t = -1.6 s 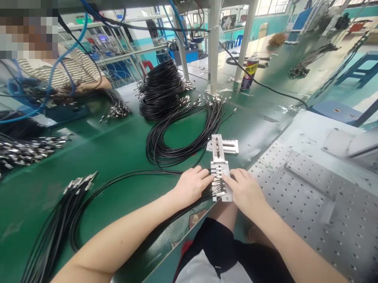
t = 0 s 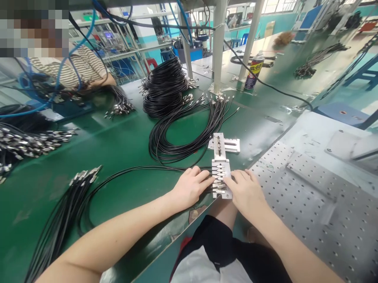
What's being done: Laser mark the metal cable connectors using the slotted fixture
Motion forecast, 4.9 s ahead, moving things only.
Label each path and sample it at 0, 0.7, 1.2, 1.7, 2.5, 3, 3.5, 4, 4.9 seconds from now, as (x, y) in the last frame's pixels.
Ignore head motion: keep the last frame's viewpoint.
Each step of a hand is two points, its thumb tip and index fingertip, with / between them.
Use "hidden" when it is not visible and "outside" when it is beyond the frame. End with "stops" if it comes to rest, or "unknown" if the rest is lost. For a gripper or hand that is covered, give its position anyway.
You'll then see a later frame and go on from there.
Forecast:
bunch of black cables with metal connectors: (127, 171) (121, 174) (124, 172) (127, 170) (121, 174) (124, 172) (125, 173) (137, 169) (143, 168)
left hand: (203, 183)/(214, 178) (205, 185)/(205, 190) (203, 181)/(205, 186) (210, 185)/(214, 184) (201, 187)/(201, 192) (207, 193)/(216, 188) (205, 183)/(206, 183) (206, 182)/(206, 188) (211, 182)/(211, 186)
right hand: (237, 183)/(226, 182) (247, 190)/(228, 178) (245, 190)/(226, 183) (244, 189)/(226, 184) (248, 192)/(226, 185) (244, 195)/(226, 188) (246, 202)/(227, 184) (232, 195)/(224, 182) (239, 183)/(235, 174)

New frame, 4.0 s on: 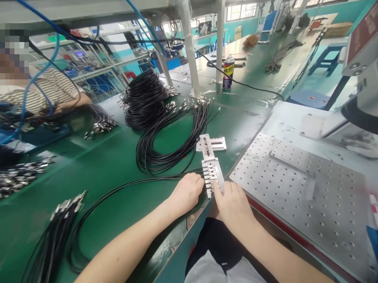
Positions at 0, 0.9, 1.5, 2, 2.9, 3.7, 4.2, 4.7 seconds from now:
slotted metal fixture with hinged cover: (211, 171) (214, 169) (213, 166) (215, 166) (214, 167) (215, 166) stops
bunch of black cables with metal connectors: (124, 186) (130, 183) (142, 179) (151, 175) (139, 178) (146, 177) (149, 175) (128, 186)
left hand: (198, 184)/(199, 191) (203, 183)/(204, 187) (201, 185)/(207, 188) (203, 183)/(208, 189) (204, 175)/(203, 179) (204, 175)/(205, 181) (203, 176)/(205, 181) (216, 180)/(221, 172)
right hand: (225, 192)/(215, 181) (229, 179)/(224, 170) (222, 176)/(223, 164) (222, 176)/(222, 164) (223, 171)/(221, 164) (222, 169)/(223, 167) (222, 169)/(223, 168) (223, 167)/(224, 165)

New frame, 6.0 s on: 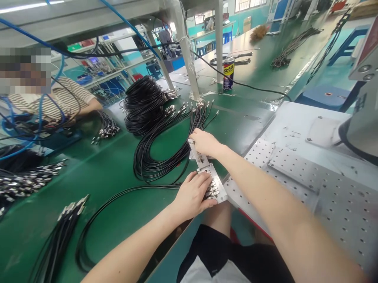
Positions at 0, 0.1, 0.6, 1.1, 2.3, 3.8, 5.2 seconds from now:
slotted metal fixture with hinged cover: (210, 178) (211, 179) (206, 172) (206, 178) (205, 173) (212, 184) (280, 191)
bunch of black cables with metal connectors: (125, 192) (124, 193) (116, 195) (114, 197) (127, 188) (115, 201) (170, 194)
left hand: (219, 203)/(214, 180) (219, 201)/(214, 180) (214, 194)/(214, 179) (195, 179)/(197, 175) (193, 176)/(196, 182) (213, 194)/(212, 183) (254, 178)/(263, 180)
right hand: (197, 143)/(191, 142) (198, 144)/(192, 143) (229, 190)/(214, 188) (234, 195)/(213, 183) (216, 182)/(209, 177) (201, 153)/(200, 156) (289, 211)/(295, 210)

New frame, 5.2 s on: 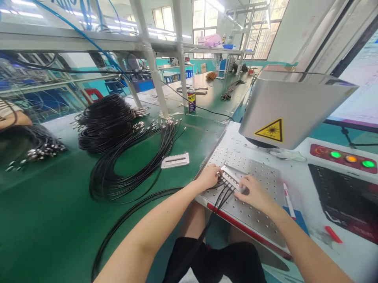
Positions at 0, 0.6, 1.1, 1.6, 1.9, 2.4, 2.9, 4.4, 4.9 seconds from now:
bunch of black cables with metal connectors: (142, 204) (231, 202) (234, 204) (233, 203) (234, 201) (234, 201) (234, 203) (232, 204) (231, 193)
white and red marker pen: (289, 200) (289, 200) (289, 200) (298, 188) (257, 166) (248, 166) (264, 170) (290, 199) (290, 199)
left hand: (216, 173)/(222, 174) (222, 176)/(223, 177) (224, 176)/(225, 178) (224, 177)/(225, 177) (225, 176)/(225, 177) (225, 175)/(224, 177) (224, 177)/(224, 178) (224, 176)/(219, 173) (205, 164)/(205, 160)
right hand: (238, 190)/(241, 189) (248, 183)/(252, 184) (273, 188)/(265, 184) (284, 185)/(279, 183) (241, 165)/(242, 172) (235, 166)/(241, 173) (250, 170)/(257, 178) (254, 188)/(253, 185) (319, 213)/(313, 207)

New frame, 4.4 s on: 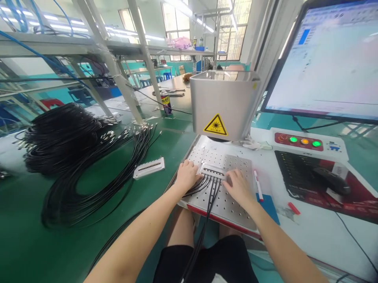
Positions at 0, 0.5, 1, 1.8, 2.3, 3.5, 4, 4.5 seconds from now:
bunch of black cables with metal connectors: (211, 200) (209, 190) (209, 190) (209, 190) (209, 190) (184, 193) (197, 198) (196, 199)
left hand: (200, 175)/(195, 173) (181, 166)/(181, 162) (180, 167)/(182, 163) (180, 167)/(181, 162) (180, 167)/(181, 162) (221, 178)/(225, 169) (196, 169)/(197, 164) (192, 176)/(197, 174)
right hand: (227, 181)/(227, 179) (280, 193)/(276, 189) (279, 194)/(273, 192) (277, 194)/(271, 193) (277, 194)/(270, 193) (225, 172)/(220, 158) (219, 183)/(216, 178) (217, 181)/(216, 181)

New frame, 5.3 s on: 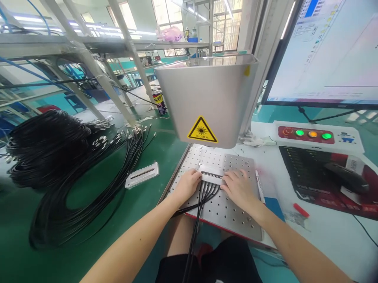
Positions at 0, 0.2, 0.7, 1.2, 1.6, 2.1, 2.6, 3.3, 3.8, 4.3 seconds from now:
slotted metal fixture with hinged cover: (211, 175) (211, 176) (212, 175) (212, 175) (212, 175) (212, 175) (212, 175) (212, 175) (212, 178) (124, 212)
bunch of black cables with metal connectors: (202, 201) (201, 201) (203, 199) (203, 199) (203, 199) (203, 199) (203, 199) (203, 199) (195, 209) outside
left hand: (198, 178)/(201, 179) (197, 179)/(200, 177) (184, 174)/(181, 168) (176, 175)/(175, 171) (175, 176)/(174, 171) (175, 175)/(175, 171) (175, 175)/(174, 171) (185, 173)/(183, 170) (202, 177)/(199, 176) (100, 237)/(111, 225)
right hand: (224, 182)/(223, 182) (223, 182)/(223, 183) (259, 190)/(255, 180) (272, 194)/(267, 187) (274, 196)/(265, 188) (276, 196)/(265, 188) (276, 197)/(265, 189) (245, 186)/(241, 176) (221, 189)/(219, 177) (144, 234)/(141, 205)

